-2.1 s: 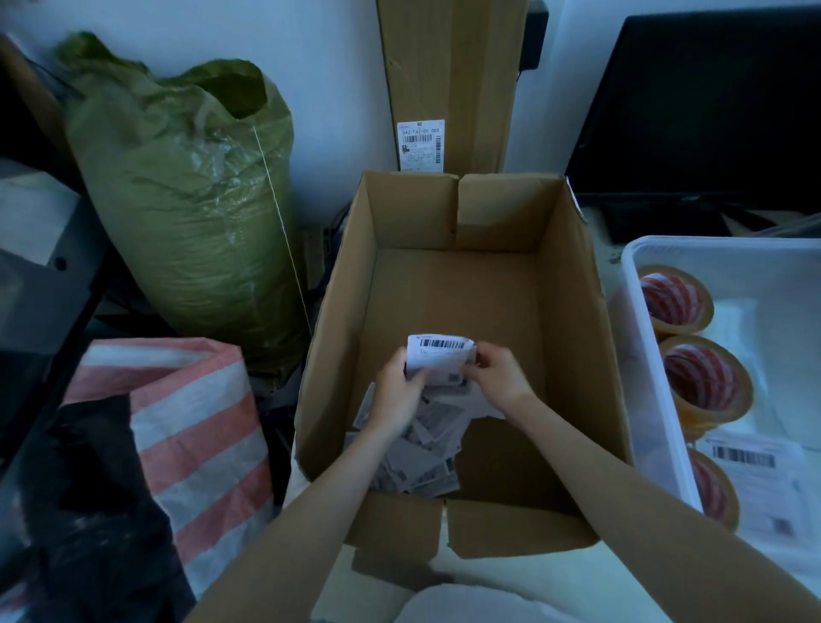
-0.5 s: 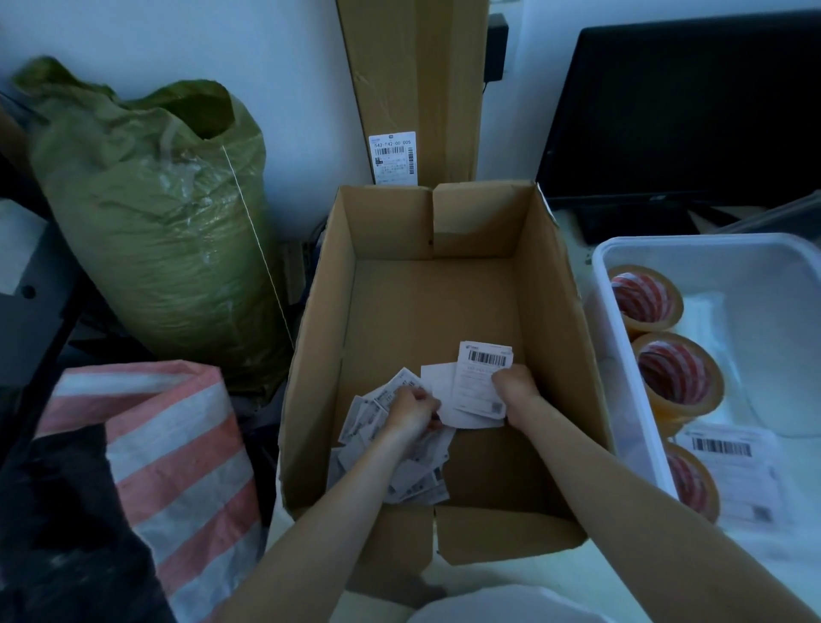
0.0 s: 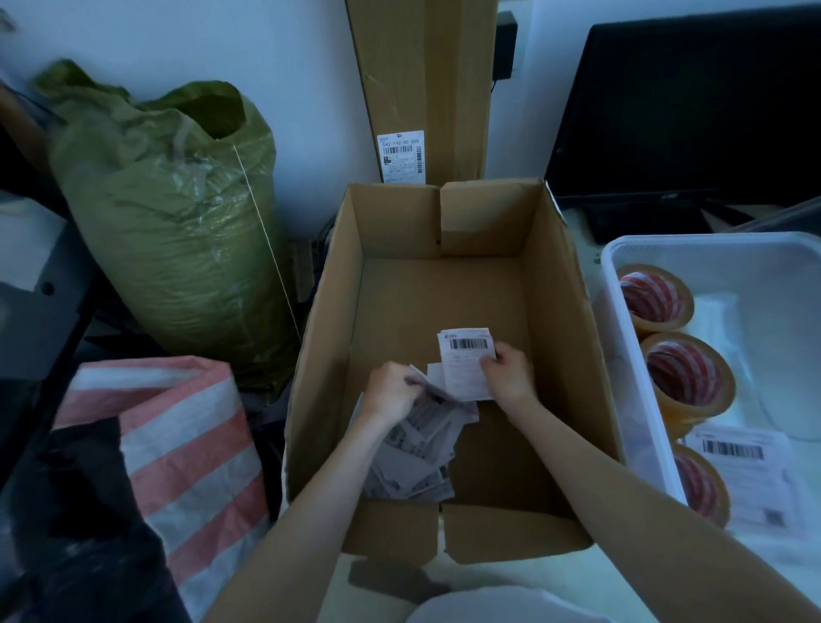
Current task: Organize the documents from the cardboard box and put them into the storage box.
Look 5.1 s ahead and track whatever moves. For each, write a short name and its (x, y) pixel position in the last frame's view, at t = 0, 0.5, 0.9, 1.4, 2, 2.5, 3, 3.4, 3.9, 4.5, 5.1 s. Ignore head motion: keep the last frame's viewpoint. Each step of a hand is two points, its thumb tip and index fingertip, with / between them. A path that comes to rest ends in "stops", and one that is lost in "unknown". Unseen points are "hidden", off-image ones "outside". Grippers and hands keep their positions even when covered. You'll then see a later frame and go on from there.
stack of white shipping labels: (467, 364) (449, 392) (463, 376) (471, 362) (443, 378) (471, 361) (474, 362) (452, 374) (447, 376) (466, 354) (451, 357)
left hand: (417, 385)/(427, 390) (429, 354)/(420, 361) (410, 366)/(395, 347) (409, 406)/(395, 377) (406, 360)/(402, 358) (434, 417)/(407, 378) (400, 379)/(408, 367) (401, 382)/(409, 373) (414, 365)/(414, 365) (407, 433)/(414, 398) (414, 357)/(422, 354)
right hand: (484, 357)/(474, 349) (451, 360)/(437, 376) (473, 362)/(459, 361) (487, 351)/(473, 348) (456, 358)/(441, 363) (483, 352)/(471, 349) (485, 354)/(472, 349) (451, 382)/(446, 367) (452, 375)/(445, 365) (476, 349)/(468, 338) (459, 356)/(453, 342)

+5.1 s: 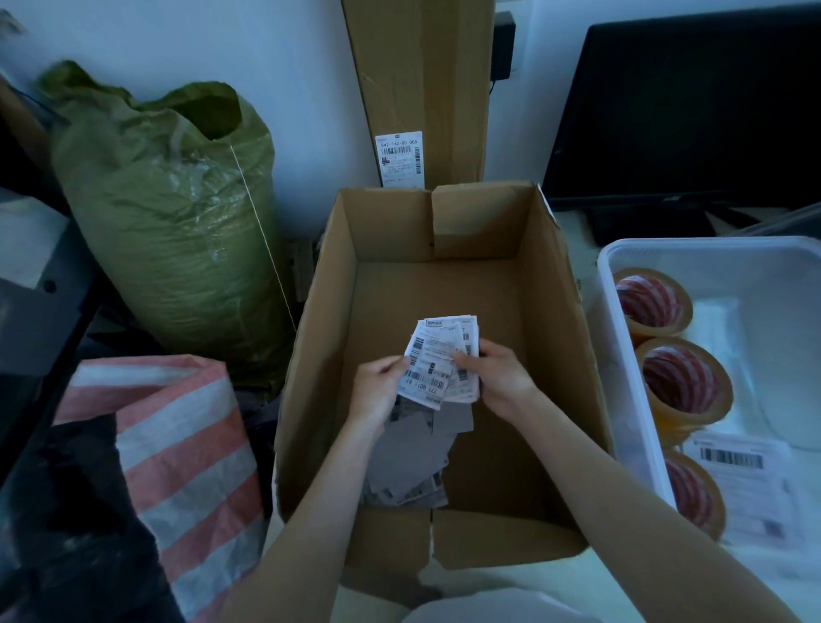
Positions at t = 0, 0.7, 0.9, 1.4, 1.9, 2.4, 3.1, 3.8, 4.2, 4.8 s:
stack of white shipping labels: (445, 360) (464, 359) (460, 359) (465, 364) (465, 362) (449, 360) (468, 361) (473, 354) (473, 343) (464, 352)
left hand: (408, 359)/(417, 356) (407, 442)/(402, 404) (410, 454)/(404, 402) (399, 369)/(410, 362) (408, 366)/(422, 364) (421, 377)/(413, 365) (417, 419)/(397, 399) (368, 346)/(366, 348) (355, 317)/(349, 306) (359, 338)/(358, 328)
right hand: (453, 358)/(448, 344) (467, 358)/(465, 345) (467, 360)/(464, 347) (470, 362)/(462, 349) (469, 360)/(459, 349) (468, 339)/(452, 340) (478, 355)/(471, 341) (490, 351)/(475, 339) (487, 339)/(475, 322) (473, 341)/(464, 330)

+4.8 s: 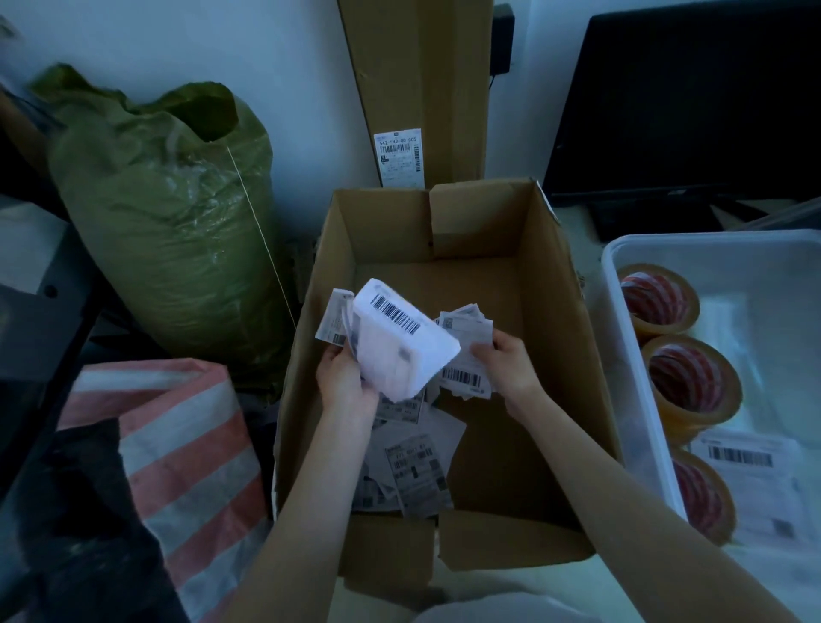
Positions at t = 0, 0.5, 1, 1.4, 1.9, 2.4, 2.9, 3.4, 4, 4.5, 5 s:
stack of white shipping labels: (467, 352) (447, 365) (441, 364) (434, 356) (428, 365) (438, 381) (438, 385) (455, 333) (796, 420) (814, 468) (771, 490)
left hand: (360, 340)/(359, 329) (357, 331)/(358, 335) (367, 324)/(368, 321) (418, 354)/(395, 325) (417, 376)/(403, 348) (429, 389)/(425, 362) (440, 381)/(432, 369) (443, 327)/(444, 303) (782, 394)/(762, 356) (770, 433)/(773, 430) (736, 454)/(744, 439)
right hand: (476, 341)/(466, 331) (449, 349)/(432, 350) (452, 361)/(444, 345) (452, 335)/(436, 331) (457, 375)/(453, 353) (459, 389)/(455, 369) (459, 390)/(452, 387) (484, 341)/(474, 340) outside outside outside

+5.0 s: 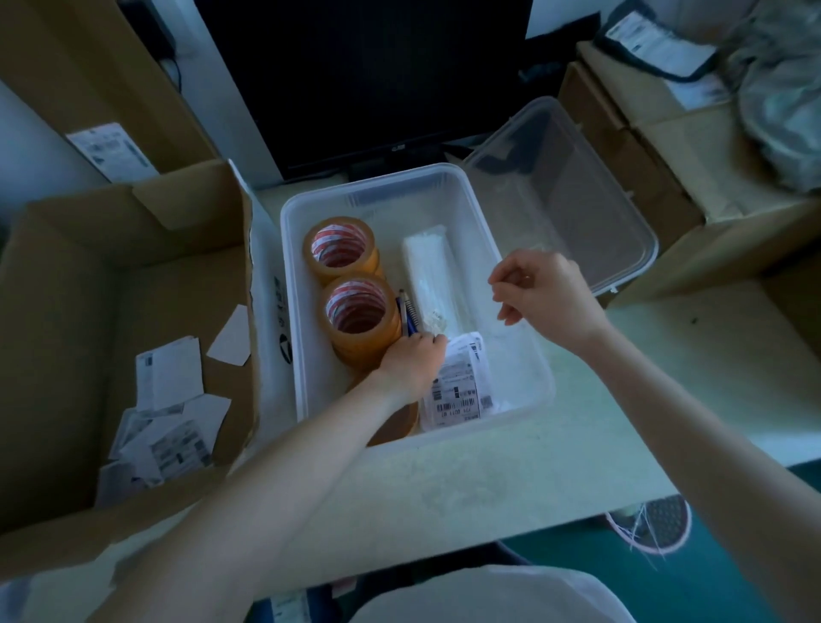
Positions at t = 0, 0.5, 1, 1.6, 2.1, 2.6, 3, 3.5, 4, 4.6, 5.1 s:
stack of white shipping labels: (169, 372) (169, 372) (169, 372) (169, 372) (169, 372) (174, 372) (142, 372) (171, 369) (164, 370) (185, 372) (193, 371)
small white shipping label: (232, 338) (232, 338) (232, 338) (232, 338) (232, 338) (227, 343) (229, 336) (208, 316) (165, 360) (188, 370) (194, 363)
left hand: (431, 360)/(440, 345) (402, 315)/(415, 313) (164, 326)/(184, 325) (140, 405)/(129, 389) (183, 390)/(132, 385) (149, 391)/(152, 385) (93, 358)/(109, 358) (141, 361)/(127, 346) (113, 355)/(123, 350) (129, 368)/(145, 366) (170, 359)/(180, 358)
right hand: (506, 288)/(496, 288) (459, 286)/(450, 287) (271, 303)/(253, 305) (180, 352)/(173, 351) (238, 352)/(254, 322) (240, 356)/(259, 299) (240, 348)/(251, 323) (220, 331)/(225, 315) (166, 378)/(183, 341) (202, 343)/(217, 325) (211, 352)/(216, 334)

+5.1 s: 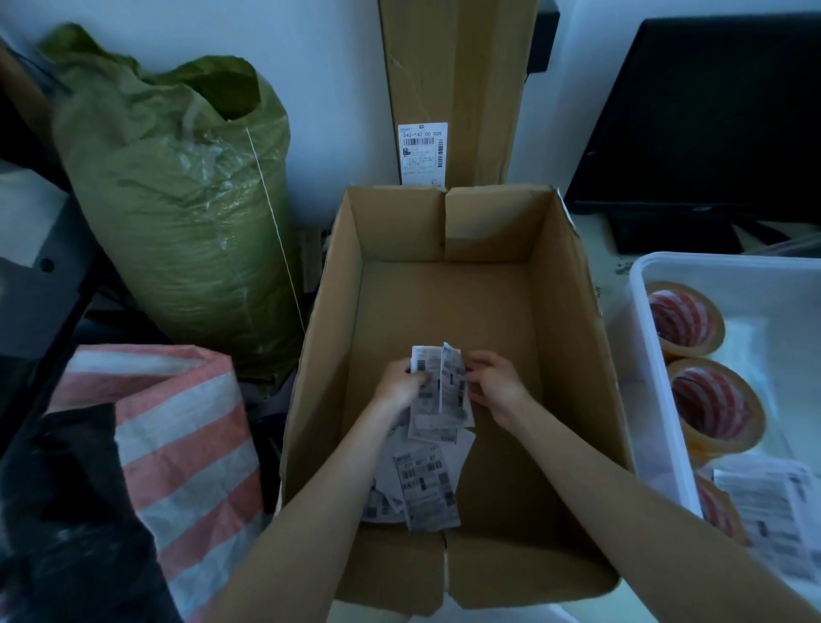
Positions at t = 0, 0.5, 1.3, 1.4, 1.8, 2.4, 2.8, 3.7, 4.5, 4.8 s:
stack of white shipping labels: (439, 388) (437, 385) (447, 366) (447, 365) (470, 357) (477, 379) (455, 396) (492, 375) (490, 380) (503, 351)
printed shipping label: (427, 488) (427, 488) (427, 488) (427, 488) (427, 488) (449, 446) (453, 404) (495, 379) (493, 383) hidden
white barcode slip: hidden hidden hidden hidden hidden hidden hidden hidden (423, 318) (464, 346)
left hand: (428, 371)/(433, 371) (432, 371)/(436, 359) (427, 365)/(433, 352) (429, 364)/(435, 353) (434, 447)/(425, 414) (449, 409)/(447, 411) (445, 373)/(441, 374) (429, 454)/(435, 432) (404, 337)/(405, 325) (432, 370)/(437, 354)
right hand: (469, 377)/(467, 356) (464, 386)/(470, 364) (465, 376)/(459, 364) (466, 375)/(458, 366) (486, 362)/(480, 355) (492, 383)/(485, 376) (469, 397)/(463, 400) (508, 376)/(500, 370) (503, 379)/(497, 378) (503, 354)/(492, 351)

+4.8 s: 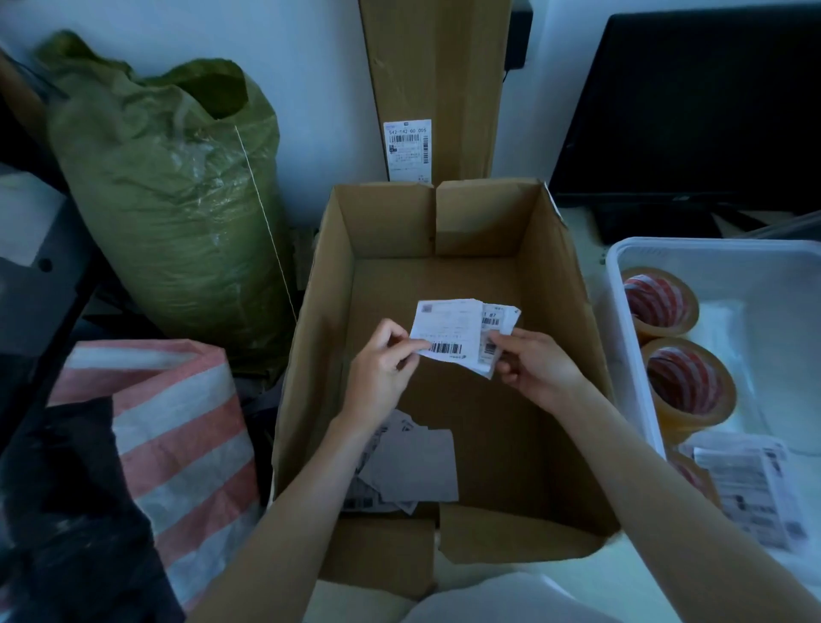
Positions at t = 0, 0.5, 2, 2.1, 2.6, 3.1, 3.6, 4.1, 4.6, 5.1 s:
stack of white shipping labels: (488, 337) (470, 340) (479, 349) (475, 353) (461, 353) (471, 353) (463, 372) (450, 371) (464, 368) (450, 371)
white barcode slip: (449, 333) (465, 340) (477, 351) (471, 357) hidden hidden hidden hidden hidden hidden
white barcode slip: (413, 465) (413, 465) (420, 323) (431, 321) (458, 355) (469, 354) (466, 373) hidden hidden hidden
white barcode slip: hidden hidden (416, 449) (416, 449) (416, 449) (421, 450) (418, 386) (448, 373) (463, 368) (463, 372)
small bunch of printed labels: hidden hidden (369, 456) (369, 456) (369, 456) (369, 456) (369, 456) (369, 456) (418, 456) (417, 376)
left hand: (418, 356)/(423, 341) (425, 372)/(423, 357) (409, 342)/(400, 336) (415, 344)/(406, 331) (433, 369)/(430, 355) (410, 440)/(416, 399) (415, 369)/(411, 373) (425, 365)/(406, 341) (416, 434)/(417, 416) (406, 359)/(408, 351)
right hand: (486, 338)/(476, 336) (490, 340)/(484, 329) (497, 350)/(490, 340) (491, 350)/(485, 342) (481, 350)/(472, 345) (493, 349)/(483, 342) (473, 368)/(464, 366) (470, 367)/(461, 366) (483, 362)/(474, 355) (476, 366)/(467, 363)

